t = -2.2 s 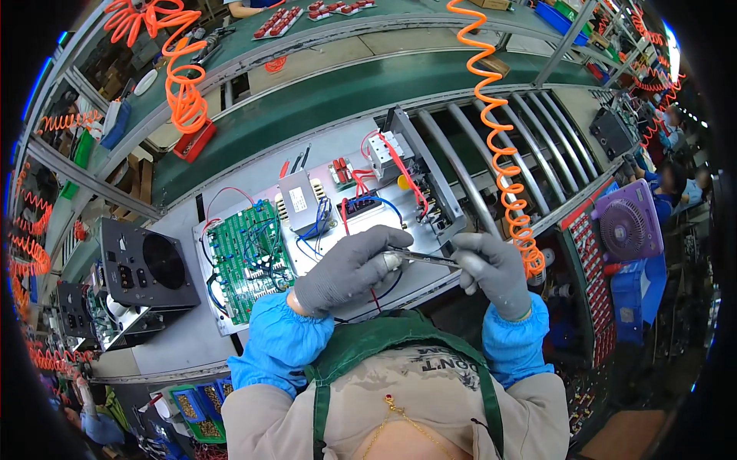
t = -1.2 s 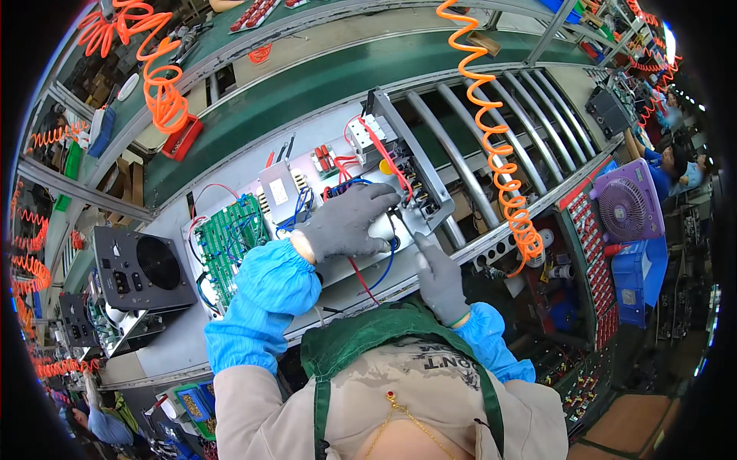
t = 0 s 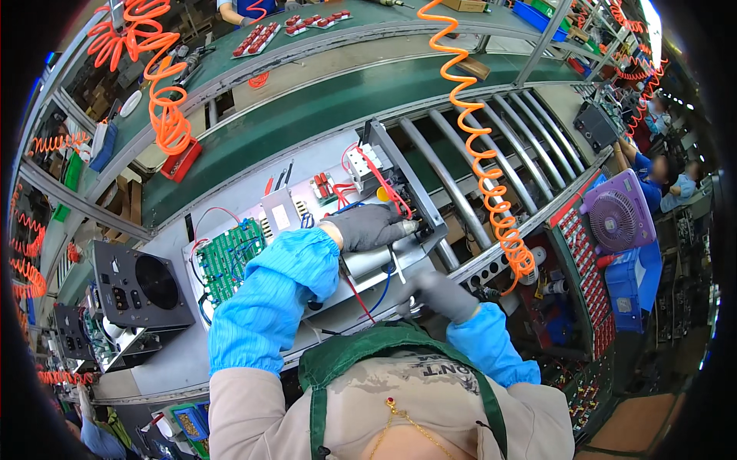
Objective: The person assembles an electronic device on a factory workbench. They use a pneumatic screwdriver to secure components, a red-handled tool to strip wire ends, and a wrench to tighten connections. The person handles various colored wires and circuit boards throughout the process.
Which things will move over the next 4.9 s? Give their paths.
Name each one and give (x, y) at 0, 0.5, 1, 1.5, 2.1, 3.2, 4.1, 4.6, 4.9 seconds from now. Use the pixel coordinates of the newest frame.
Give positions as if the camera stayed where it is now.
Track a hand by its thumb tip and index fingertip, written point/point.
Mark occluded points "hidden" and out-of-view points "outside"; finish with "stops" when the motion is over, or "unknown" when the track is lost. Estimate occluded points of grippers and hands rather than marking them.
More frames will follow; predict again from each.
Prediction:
metal wrench: (401, 271) (402, 271) (416, 270) (400, 279) (405, 282) (405, 275) (412, 272) (407, 265) (400, 259)
left hand: (413, 227)/(394, 232) (418, 221)/(397, 233) (416, 220)/(392, 236) (420, 219)/(394, 233) stops
right hand: (409, 283)/(402, 301) (402, 302)/(408, 302) (412, 289)/(406, 300) (408, 280)/(408, 288) (409, 273)/(401, 285) (408, 283)/(414, 289) (409, 284)/(405, 292) (408, 261)/(413, 291) (393, 268)/(409, 286)

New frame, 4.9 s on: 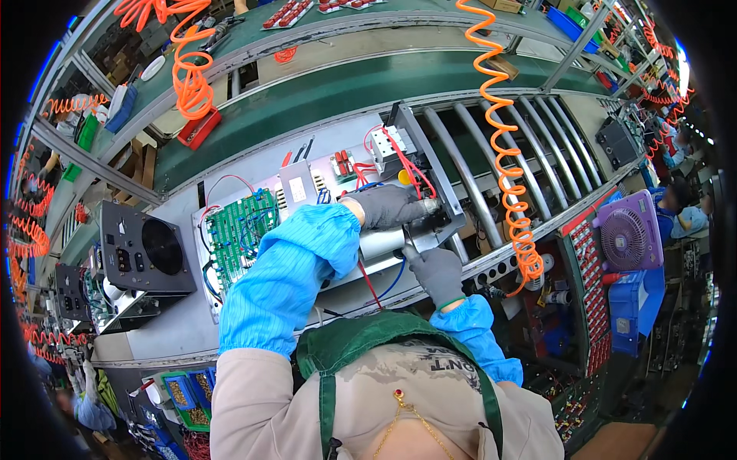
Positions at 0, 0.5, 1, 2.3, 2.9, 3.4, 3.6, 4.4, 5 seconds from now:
metal wrench: (412, 245) (414, 259) (420, 254) (427, 258) (419, 259) (419, 253) (413, 247) (421, 252) (411, 247)
right hand: (405, 253)/(417, 274) (419, 258)/(422, 283) (418, 262)/(425, 283) (428, 257)/(418, 275) (421, 269)/(419, 286) (420, 255)/(423, 284) (410, 242)/(418, 276) (435, 246)/(429, 275) (402, 246)/(419, 262)

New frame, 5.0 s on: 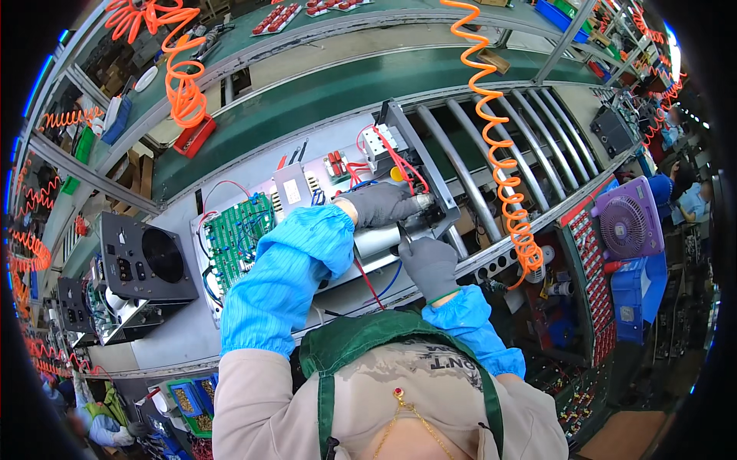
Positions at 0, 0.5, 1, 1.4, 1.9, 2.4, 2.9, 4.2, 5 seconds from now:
metal wrench: (409, 244) (414, 249) (412, 249) (414, 250) (415, 256) (420, 256) (415, 264) hidden (411, 245)
left hand: (433, 198)/(406, 215) (432, 198)/(403, 216) (429, 198)/(402, 215) (427, 201)/(399, 217) (403, 239)/(394, 218) (400, 243)/(390, 222) (397, 253)/(393, 225) (396, 233)/(393, 221) (401, 248)/(395, 209)
right hand: (400, 243)/(417, 258) (410, 262)/(414, 281) (402, 257)/(412, 273) (407, 267)/(413, 277) (405, 277)/(409, 276) (416, 282)/(421, 278) (415, 290)/(415, 277) (390, 248)/(397, 238) (415, 276)/(414, 264)

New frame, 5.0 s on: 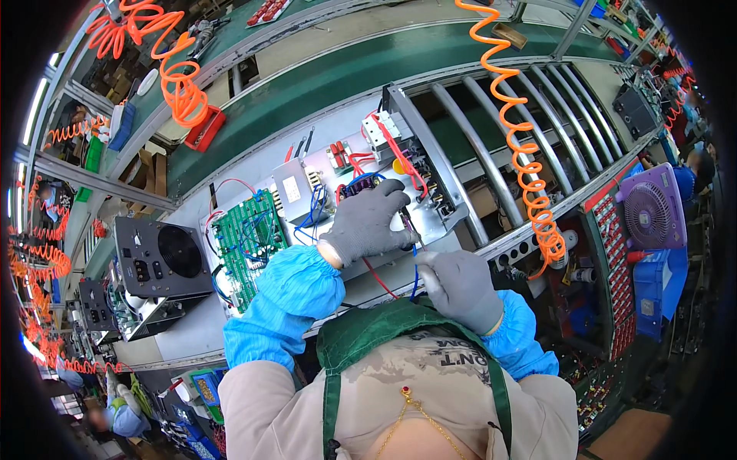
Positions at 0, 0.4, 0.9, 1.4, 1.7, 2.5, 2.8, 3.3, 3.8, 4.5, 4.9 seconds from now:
metal wrench: (419, 239) (425, 240) (433, 255) (434, 238) (429, 231) (421, 245) (422, 235) (439, 226) (268, 377) (265, 424) hidden
left hand: (412, 240)/(405, 197) (412, 236)/(407, 189) (437, 262)/(443, 252) (394, 246)/(402, 206) (396, 245)/(400, 199) (408, 240)/(400, 202) (407, 236)/(400, 202) (433, 257)/(429, 217) (276, 377)/(286, 377) (273, 424)/(271, 425) (286, 434)/(281, 440)
right hand: (424, 273)/(423, 260) (444, 277)/(439, 265) (441, 278)/(450, 242) (462, 260)/(462, 258) (448, 248)/(443, 235) (431, 273)/(432, 249) (434, 260)/(431, 244) (460, 249)/(448, 234) (455, 220)/(457, 196) (469, 198)/(473, 179) (456, 178)/(458, 161)

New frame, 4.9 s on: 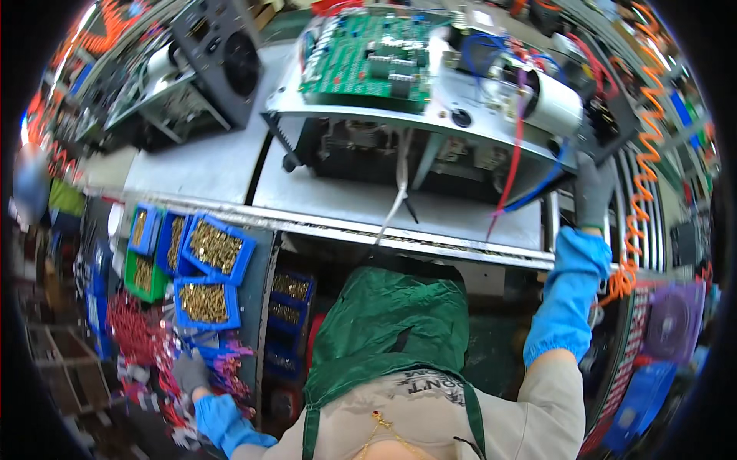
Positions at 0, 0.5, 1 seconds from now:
left hand: (192, 350)/(181, 353) (311, 212)/(312, 183) (446, 225)/(453, 213)
right hand: (582, 156)/(585, 146) (577, 172)/(585, 166) (500, 214)/(488, 208)

